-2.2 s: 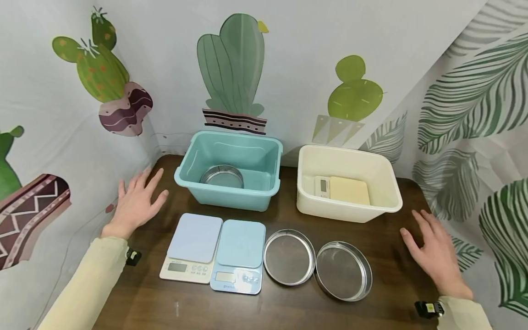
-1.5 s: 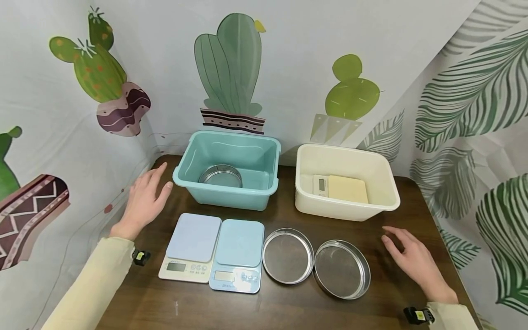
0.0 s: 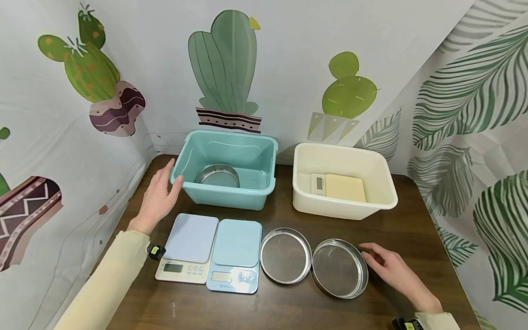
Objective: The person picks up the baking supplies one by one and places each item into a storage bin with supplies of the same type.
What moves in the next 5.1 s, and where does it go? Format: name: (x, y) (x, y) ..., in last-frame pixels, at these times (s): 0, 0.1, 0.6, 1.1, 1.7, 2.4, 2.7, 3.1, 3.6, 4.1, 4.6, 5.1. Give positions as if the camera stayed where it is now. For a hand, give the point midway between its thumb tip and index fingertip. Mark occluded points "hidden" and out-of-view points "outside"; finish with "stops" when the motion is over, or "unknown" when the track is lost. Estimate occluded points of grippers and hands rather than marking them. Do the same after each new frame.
round steel mesh sieve: (340, 269) (340, 269) (339, 269) (340, 270) (342, 269) (345, 260) (347, 253) (348, 243) (350, 229) (350, 215) (341, 203) (334, 193)
right hand: (362, 252) (361, 253) (359, 254) (358, 258) (364, 259) (371, 255) (371, 250) (372, 240) (377, 227) (379, 216) (371, 203) (363, 192)

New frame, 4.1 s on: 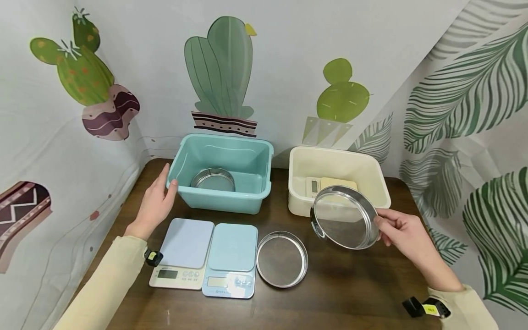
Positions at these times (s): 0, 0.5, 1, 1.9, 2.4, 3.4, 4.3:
round steel mesh sieve: (345, 217) (337, 205) (329, 196) (310, 186) (300, 177) (276, 156) (259, 143)
right hand: (373, 218) (365, 205) (358, 194) (338, 181) (328, 172) (304, 150) (287, 137)

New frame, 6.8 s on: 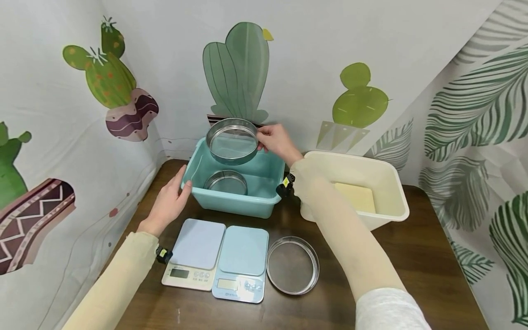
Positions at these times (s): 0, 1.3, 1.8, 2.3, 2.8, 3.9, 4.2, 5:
round steel mesh sieve: (233, 141) (225, 163) (226, 166) (228, 176) stops
right hand: (257, 134) (245, 149) (244, 151) (242, 162) (236, 162) (244, 160) (245, 159) (261, 170)

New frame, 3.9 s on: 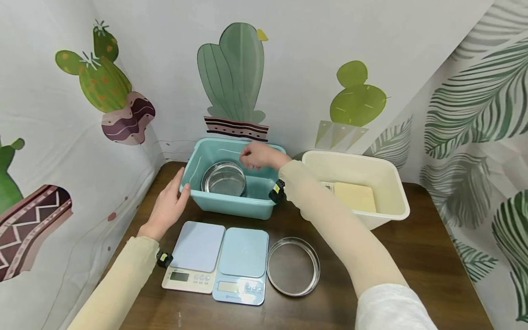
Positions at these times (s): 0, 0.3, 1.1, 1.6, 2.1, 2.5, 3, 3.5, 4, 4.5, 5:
right hand: (242, 161) (243, 161) (259, 171) (266, 176) (272, 193) (282, 209) (300, 235) (308, 251) (311, 261) (311, 253) (311, 253)

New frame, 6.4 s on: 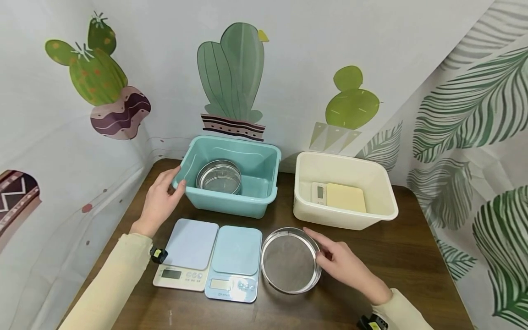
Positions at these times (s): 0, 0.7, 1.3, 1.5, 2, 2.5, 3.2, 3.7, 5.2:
round steel mesh sieve: (291, 260) (297, 226) (288, 202) (284, 194) (274, 177) (264, 168) (250, 157) (242, 148) (217, 158)
right hand: (314, 243) (321, 211) (314, 188) (309, 180) (299, 163) (289, 153) (273, 141) (263, 131) (233, 141)

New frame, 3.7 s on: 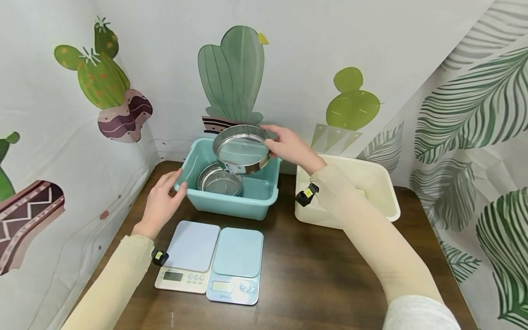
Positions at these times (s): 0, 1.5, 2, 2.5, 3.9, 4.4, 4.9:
round steel mesh sieve: (243, 149) (219, 159) (219, 167) (216, 175) stops
right hand: (264, 133) (234, 142) (234, 151) (229, 158) (234, 161) (249, 171) (279, 177)

